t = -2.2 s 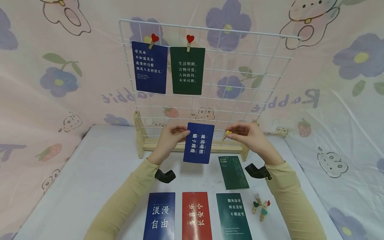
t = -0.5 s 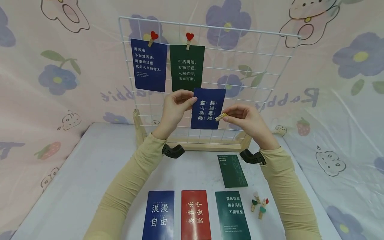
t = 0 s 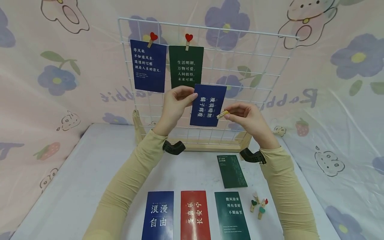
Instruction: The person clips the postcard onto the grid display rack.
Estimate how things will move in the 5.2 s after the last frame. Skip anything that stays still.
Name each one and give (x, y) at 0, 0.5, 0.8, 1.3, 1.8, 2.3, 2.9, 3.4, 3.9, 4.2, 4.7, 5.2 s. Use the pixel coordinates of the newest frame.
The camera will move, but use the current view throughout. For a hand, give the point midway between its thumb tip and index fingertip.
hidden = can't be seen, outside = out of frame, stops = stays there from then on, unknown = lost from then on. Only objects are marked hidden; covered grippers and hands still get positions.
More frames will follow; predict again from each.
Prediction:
blue postcard with sideways white text: (208, 105) (209, 99) (210, 97) (212, 92) (216, 87) (217, 82) (218, 77) stops
wooden clip with yellow heart: (223, 115) (225, 109) (226, 105) (226, 96) (227, 89) (232, 75) (235, 59) (234, 51) (232, 47) (231, 46) (227, 47) (225, 47)
left hand: (197, 92) (198, 87) (199, 84) (201, 79) (205, 74) (206, 68) (208, 63) (208, 62) (209, 58) stops
right hand: (227, 114) (229, 108) (229, 103) (230, 93) (231, 86) (237, 71) (240, 55) (239, 47) (237, 42) (236, 42) (232, 41) (229, 41)

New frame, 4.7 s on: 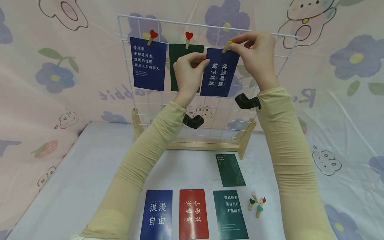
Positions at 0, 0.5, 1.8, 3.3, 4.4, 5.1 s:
left hand: (210, 56) (209, 55) (207, 57) (204, 98) (203, 140) (208, 158)
right hand: (232, 40) (230, 40) (233, 36) (237, 84) (230, 130) (233, 147)

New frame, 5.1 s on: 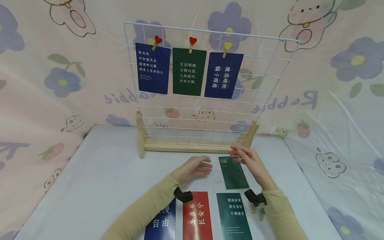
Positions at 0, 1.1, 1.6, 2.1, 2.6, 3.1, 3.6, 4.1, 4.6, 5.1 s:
left hand: (211, 160) (217, 165) (219, 164) (222, 161) (223, 162) (228, 165) stops
right hand: (236, 149) (252, 170) (263, 177) (266, 181) (267, 181) (269, 181) (272, 189) (271, 197) (270, 201) (269, 202)

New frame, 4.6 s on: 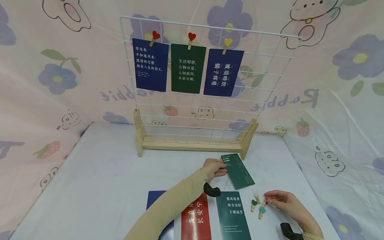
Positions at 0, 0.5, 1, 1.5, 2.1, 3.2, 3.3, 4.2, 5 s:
dark green postcard with small text and line pattern: (238, 171) (237, 171) (233, 172) (231, 169) (230, 163) (224, 157) (224, 157) (220, 155) (218, 144)
wooden clip with red heart: (265, 203) (265, 202) (265, 202) (265, 202) (265, 202) (265, 191) (266, 189) (256, 177) (243, 162)
left hand: (227, 165) (227, 164) (224, 164) (222, 163) (221, 157) (215, 152) (215, 151) (210, 148) (208, 139)
right hand: (269, 200) (268, 201) (268, 202) (268, 202) (269, 201) (269, 188) (269, 185) (258, 174) (245, 158)

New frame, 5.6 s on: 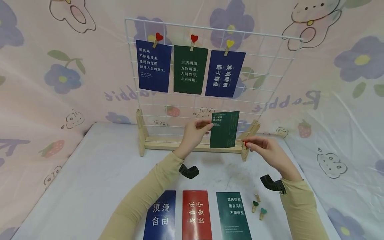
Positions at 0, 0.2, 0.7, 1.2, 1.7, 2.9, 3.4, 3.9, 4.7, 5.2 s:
dark green postcard with small text and line pattern: (224, 130) (227, 124) (240, 104) (251, 89) (257, 79) stops
wooden clip with red heart: (245, 145) (244, 140) (251, 119) (264, 85) (274, 57) (269, 53) (267, 54) stops
left hand: (215, 123) (217, 117) (229, 97) (240, 80) (248, 69) (250, 66) (250, 66) (249, 67) (240, 86) (209, 116)
right hand: (247, 144) (247, 139) (256, 117) (272, 82) (283, 52) (277, 44) (274, 44) (270, 43) (276, 66) (257, 109)

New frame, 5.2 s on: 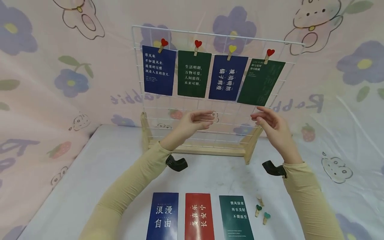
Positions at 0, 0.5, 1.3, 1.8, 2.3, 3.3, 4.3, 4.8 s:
blue postcard with four large characters: (163, 217) (163, 217) (163, 217) (163, 217) (163, 216) (163, 216) (158, 210) (159, 204)
wooden clip with white heart: (260, 201) (260, 201) (260, 201) (260, 201) (260, 199) (258, 198) (258, 196) (254, 184)
left hand: (212, 118) (175, 156) (153, 184) (155, 195) (155, 196) (156, 197) (150, 191) (149, 186)
right hand: (260, 112) (258, 145) (261, 184) (263, 194) (262, 194) (260, 198) (259, 193) (255, 181)

